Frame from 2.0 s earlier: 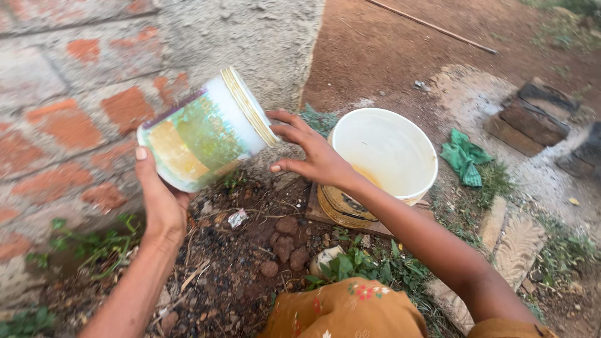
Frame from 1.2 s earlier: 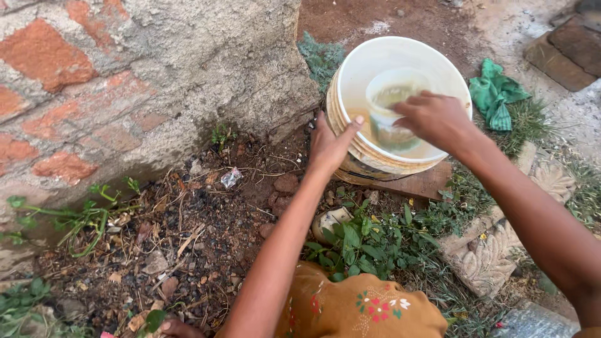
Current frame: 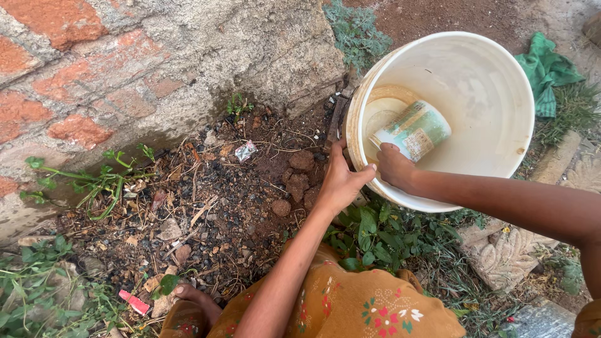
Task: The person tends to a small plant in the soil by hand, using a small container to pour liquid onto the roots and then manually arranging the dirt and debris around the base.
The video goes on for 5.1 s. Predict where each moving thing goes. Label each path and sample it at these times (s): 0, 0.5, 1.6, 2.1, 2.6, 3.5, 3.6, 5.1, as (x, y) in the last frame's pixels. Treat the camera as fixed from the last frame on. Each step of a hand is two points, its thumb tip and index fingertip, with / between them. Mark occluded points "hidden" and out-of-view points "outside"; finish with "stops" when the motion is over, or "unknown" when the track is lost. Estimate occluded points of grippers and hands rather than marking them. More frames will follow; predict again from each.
small white plastic tub with green and tan label: (413, 132) (389, 119) outside outside outside outside outside outside
large yellow bucket with white interior: (439, 122) (428, 116) (301, 173) stops
left hand: (373, 167)/(347, 138) (380, 134)/(359, 115) outside outside outside outside outside outside
right hand: (400, 175)/(402, 173) (389, 135)/(386, 129) outside outside outside outside outside outside

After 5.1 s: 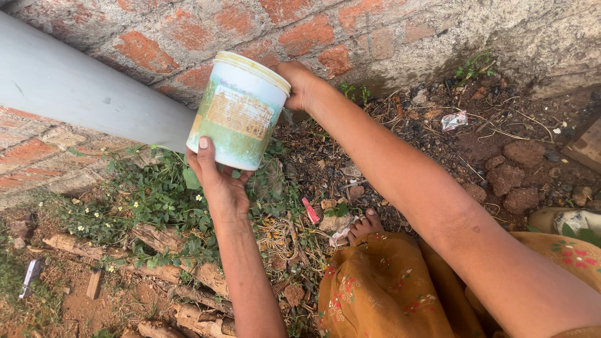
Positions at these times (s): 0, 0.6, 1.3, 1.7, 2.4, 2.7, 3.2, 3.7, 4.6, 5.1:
small white plastic tub with green and tan label: (238, 112) (250, 101) (256, 89) (263, 84) (271, 80) (275, 78) (292, 74) (314, 70) (341, 51) (346, 44)
left hand: (202, 144)/(192, 137) (212, 132)/(202, 126) (215, 121)/(206, 114) (222, 115)/(211, 109) (230, 110)/(217, 103) (234, 108)/(218, 101) (250, 107)/(233, 97) (274, 98)/(249, 89) (304, 80)/(267, 68) (308, 72)/(270, 62)
right hand: (268, 69)/(259, 75) (277, 59)/(270, 65) (285, 51)/(277, 55) (287, 42)/(282, 51) (307, 44)/(298, 47) (312, 41)/(302, 48) (319, 30)/(310, 39) (336, 26)/(324, 36) (356, 19)/(346, 29) (356, 16)/(347, 24)

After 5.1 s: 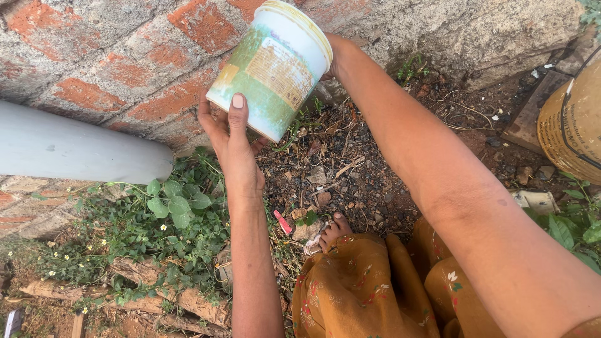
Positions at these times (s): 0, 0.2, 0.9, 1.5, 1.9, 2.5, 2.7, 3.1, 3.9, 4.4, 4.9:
small white plastic tub with green and tan label: (269, 71) (278, 65) (358, 37) (282, 102) (219, 146) (197, 164) (188, 171) (188, 175) (199, 172) (198, 175) (181, 189)
left hand: (235, 100)/(204, 94) (241, 90)/(209, 84) (353, 42)/(296, 30) (245, 140)/(252, 123) (193, 193)/(203, 164) (174, 212)/(185, 185) (168, 217)/(180, 190) (167, 220)/(178, 194) (174, 216)/(186, 193) (174, 220)/(186, 197) (164, 235)/(175, 213)
right hand: (285, 44)/(278, 51) (304, 30)/(298, 37) (385, 49)/(385, 47) (383, 87)/(393, 85) (401, 102)/(407, 91) (359, 107)/(358, 102) (333, 138)/(332, 141) (332, 114)/(314, 115) (319, 111)/(312, 114) (319, 113)/(314, 115) (328, 128)/(348, 122)

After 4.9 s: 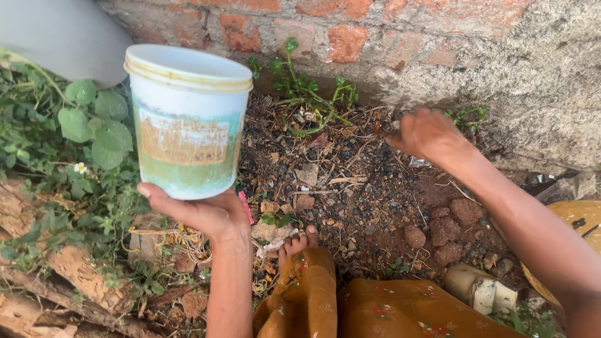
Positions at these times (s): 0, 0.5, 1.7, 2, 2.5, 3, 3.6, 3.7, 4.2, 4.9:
small white plastic tub with green and tan label: (188, 122) (208, 120) (231, 108) (231, 109) (234, 110) (239, 110) (237, 111) (240, 113) (236, 115) (252, 118)
left hand: (140, 195)/(149, 147) (153, 187)/(169, 144) (169, 169)/(188, 129) (167, 169)/(187, 130) (169, 170)/(194, 129) (174, 167)/(194, 129) (173, 167)/(197, 127) (174, 167)/(198, 127) (174, 169)/(193, 125) (183, 167)/(204, 126)
right hand: (394, 138)/(416, 144) (322, 140)/(322, 136) (321, 142)/(309, 122) (310, 126)/(303, 109) (324, 120)/(308, 113) (316, 160)/(293, 145) (331, 166)/(307, 152) (332, 152)/(313, 134) (357, 160)/(339, 140) (347, 142)/(339, 134)

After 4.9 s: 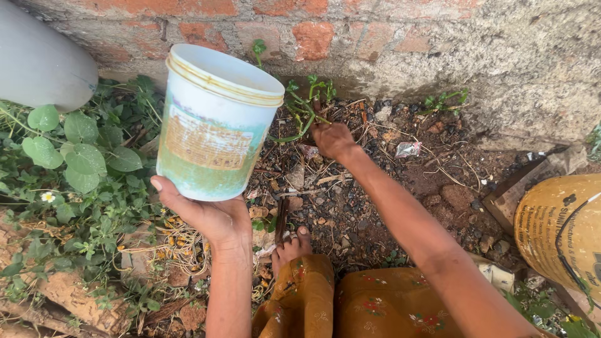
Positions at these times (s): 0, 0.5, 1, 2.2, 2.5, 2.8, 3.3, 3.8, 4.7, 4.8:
small white plastic tub with green and tan label: (219, 124) (202, 126) (187, 129) (190, 132) (198, 130) (189, 131) (186, 134) (185, 134) (180, 144) (185, 144)
left hand: (150, 183)/(172, 138) (142, 190)/(161, 141) (130, 196)/(148, 144) (133, 198)/(152, 148) (139, 195)/(157, 147) (132, 199)/(150, 148) (131, 202)/(148, 151) (131, 203)/(148, 153) (123, 210)/(141, 163) (128, 209)/(143, 162)
right hand: (328, 135)/(320, 129) (365, 142)/(342, 136) (347, 142)/(339, 144) (359, 133)/(354, 133) (370, 121)/(343, 105) (365, 131)/(344, 125) (365, 123)/(361, 123) (339, 143)/(317, 137) (275, 153)/(256, 143) (282, 145)/(254, 129)

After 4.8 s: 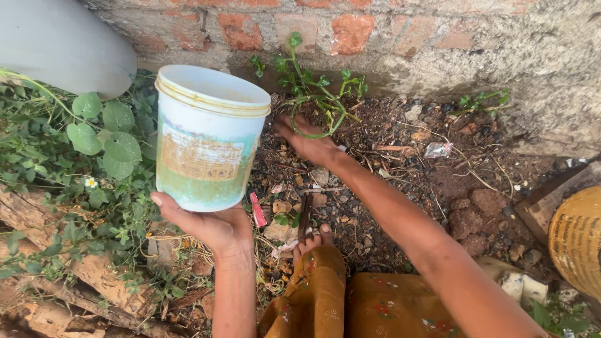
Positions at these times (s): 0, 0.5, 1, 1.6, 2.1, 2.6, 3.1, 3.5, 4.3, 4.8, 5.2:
small white plastic tub with green and tan label: (209, 139) (204, 144) (205, 142) (216, 142) (216, 145) (210, 143) (213, 143) (216, 145) (229, 135) (235, 135) (233, 139)
left hand: (153, 199)/(170, 154) (149, 207)/(166, 160) (150, 205)/(167, 158) (152, 210)/(166, 160) (153, 211)/(168, 161) (148, 210)/(165, 157) (153, 211)/(166, 161) (158, 210)/(173, 156) (173, 195)/(186, 146) (177, 194)/(192, 141) (182, 199)/(191, 142)
right hand: (304, 142)/(278, 125) (291, 131)/(276, 111) (296, 146)/(267, 129) (296, 160)/(263, 137) (305, 142)/(291, 122) (286, 160)/(259, 137) (313, 164)/(284, 146) (343, 167)/(319, 151) (393, 161)/(366, 148) (415, 146)/(386, 135) (414, 144)/(391, 132)

